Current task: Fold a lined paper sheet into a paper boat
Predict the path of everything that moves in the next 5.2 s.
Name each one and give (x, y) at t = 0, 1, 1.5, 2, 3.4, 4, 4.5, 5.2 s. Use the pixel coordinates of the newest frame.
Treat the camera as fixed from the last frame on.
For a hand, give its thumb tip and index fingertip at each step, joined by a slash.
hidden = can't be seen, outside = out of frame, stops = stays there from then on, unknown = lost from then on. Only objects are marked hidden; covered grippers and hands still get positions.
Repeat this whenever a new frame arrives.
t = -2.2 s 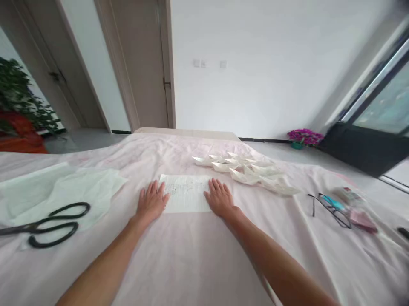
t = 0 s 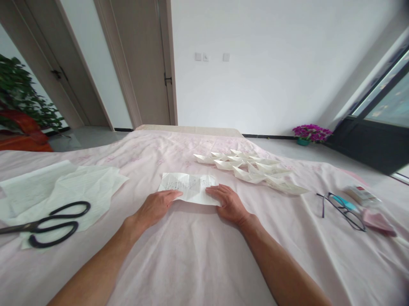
left hand: (172, 199)/(183, 195) (168, 198)/(174, 197) (170, 192)/(166, 199) (171, 189)/(163, 198) (200, 207)/(201, 193) (196, 195)/(195, 186) (180, 193)/(174, 183) (187, 189)/(182, 179)
right hand: (222, 207)/(206, 191) (223, 196)/(214, 192) (222, 190)/(222, 196) (220, 187)/(223, 193) (221, 188)/(223, 178) (197, 206)/(197, 191) (210, 197)/(216, 184) (198, 205)/(196, 190)

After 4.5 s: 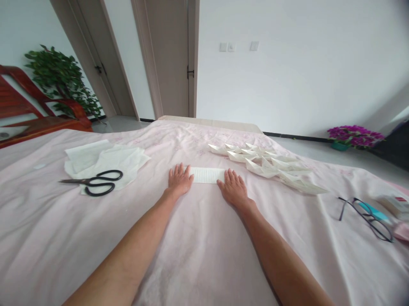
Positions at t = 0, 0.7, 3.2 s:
left hand: (193, 175)/(189, 167) (200, 174)/(196, 165) (185, 179)/(180, 169)
right hand: (220, 182)/(227, 172) (207, 188)/(208, 175) unknown

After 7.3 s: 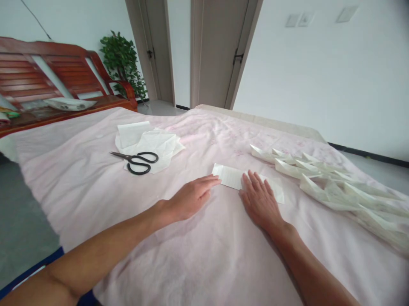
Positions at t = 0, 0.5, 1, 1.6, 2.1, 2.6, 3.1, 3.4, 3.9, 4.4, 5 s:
lined paper sheet with handwriting: (242, 181) (242, 182) (243, 185) (245, 180) (235, 183) (239, 182) (242, 192) (244, 188) (237, 189) (231, 197) (236, 196)
left hand: (210, 188)/(222, 181) (229, 181)/(228, 168) (221, 175)/(219, 158) (231, 180)/(228, 154) (235, 188)/(236, 166) (232, 178)/(231, 182) (236, 189)/(235, 193) (223, 181)/(225, 187) (214, 185)/(218, 189) (214, 193)/(219, 196) (207, 187)/(217, 191)
right hand: (243, 191)/(244, 176) (258, 190)/(264, 179) (277, 184)/(279, 176) (281, 179)/(280, 172) (265, 187)/(259, 180) (287, 184)/(274, 175) (265, 182)/(264, 174) (276, 189)/(271, 176) (271, 188)/(264, 172) (259, 189)/(239, 175) (253, 201)/(251, 199)

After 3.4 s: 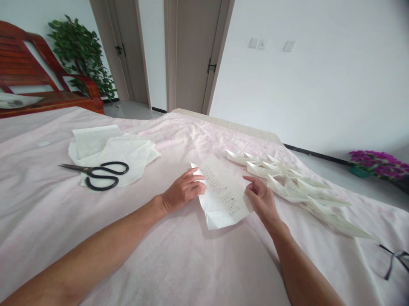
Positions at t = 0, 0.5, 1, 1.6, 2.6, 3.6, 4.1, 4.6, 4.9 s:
lined paper sheet with handwriting: (221, 192) (215, 194) (209, 203) (213, 201) (212, 179) stops
left hand: (200, 189)/(202, 195) (191, 194)/(196, 197) (192, 203)/(196, 205) (185, 197)/(194, 200) (193, 182)/(188, 188) (201, 190)/(210, 188) (213, 192)/(213, 179) (218, 192)/(211, 175) (216, 192)/(212, 175)
right hand: (248, 191)/(243, 179) (244, 191)/(238, 176) (234, 194)/(215, 182) (229, 206)/(227, 204) (230, 188)/(235, 179) (231, 190)/(233, 179) (230, 191)/(230, 182) (227, 189)/(223, 180) (212, 179)/(211, 172)

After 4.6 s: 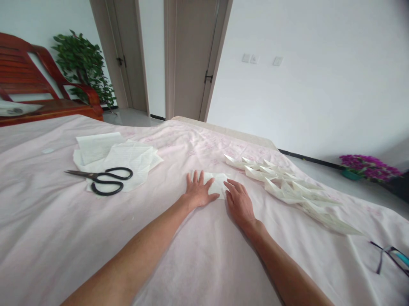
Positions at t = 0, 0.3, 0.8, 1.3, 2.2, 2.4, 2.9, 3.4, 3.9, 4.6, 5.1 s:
lined paper sheet with handwriting: (212, 184) (211, 183) (207, 184) (210, 184) (210, 192) (210, 192) (208, 191) (204, 193) (211, 196) (211, 181) (217, 184)
left hand: (220, 195)/(213, 179) (218, 195)/(213, 179) (205, 182)/(200, 171) (200, 178)/(197, 170) (194, 202)/(199, 202) (201, 208)/(206, 205) (211, 212)/(212, 194) (209, 222)/(216, 202) (208, 197)/(214, 195) (198, 177)/(197, 177) (208, 193)/(208, 189)
right hand: (228, 191)/(224, 183) (214, 182)/(212, 175) (215, 185)/(218, 175) (219, 180)/(222, 173) (235, 196)/(227, 196) (239, 195)/(226, 191) (205, 187)/(202, 176) (214, 188)/(213, 175) (224, 185)/(224, 175) (229, 177)/(234, 169) (227, 179)/(225, 176)

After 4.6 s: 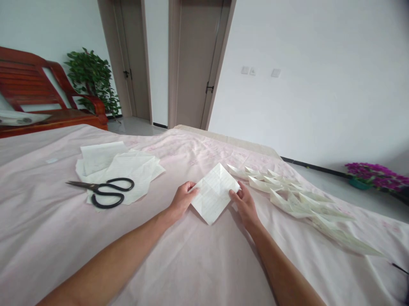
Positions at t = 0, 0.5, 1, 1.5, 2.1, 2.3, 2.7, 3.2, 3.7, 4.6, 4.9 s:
lined paper sheet with handwriting: (214, 194) (221, 198) (222, 193) (219, 194) (224, 200) (213, 199) (214, 204) (214, 198) (210, 195) (215, 204) (215, 203)
left hand: (201, 190)/(200, 189) (212, 207)/(211, 203) (210, 196)/(211, 201) (206, 192)/(208, 193) (198, 189)/(203, 190) (197, 194)/(204, 193) (198, 201)/(207, 199) (197, 202)/(207, 202) (199, 185)/(200, 184) (201, 206)/(210, 199) (201, 207)/(213, 206)
right hand: (233, 190)/(237, 181) (230, 193)/(229, 189) (231, 192)/(228, 188) (226, 195)/(226, 190) (231, 193)/(230, 189) (228, 197)/(221, 199) (226, 204)/(219, 202) (224, 206)/(219, 203) (235, 189)/(231, 182) (222, 211)/(218, 200) (222, 214)/(217, 205)

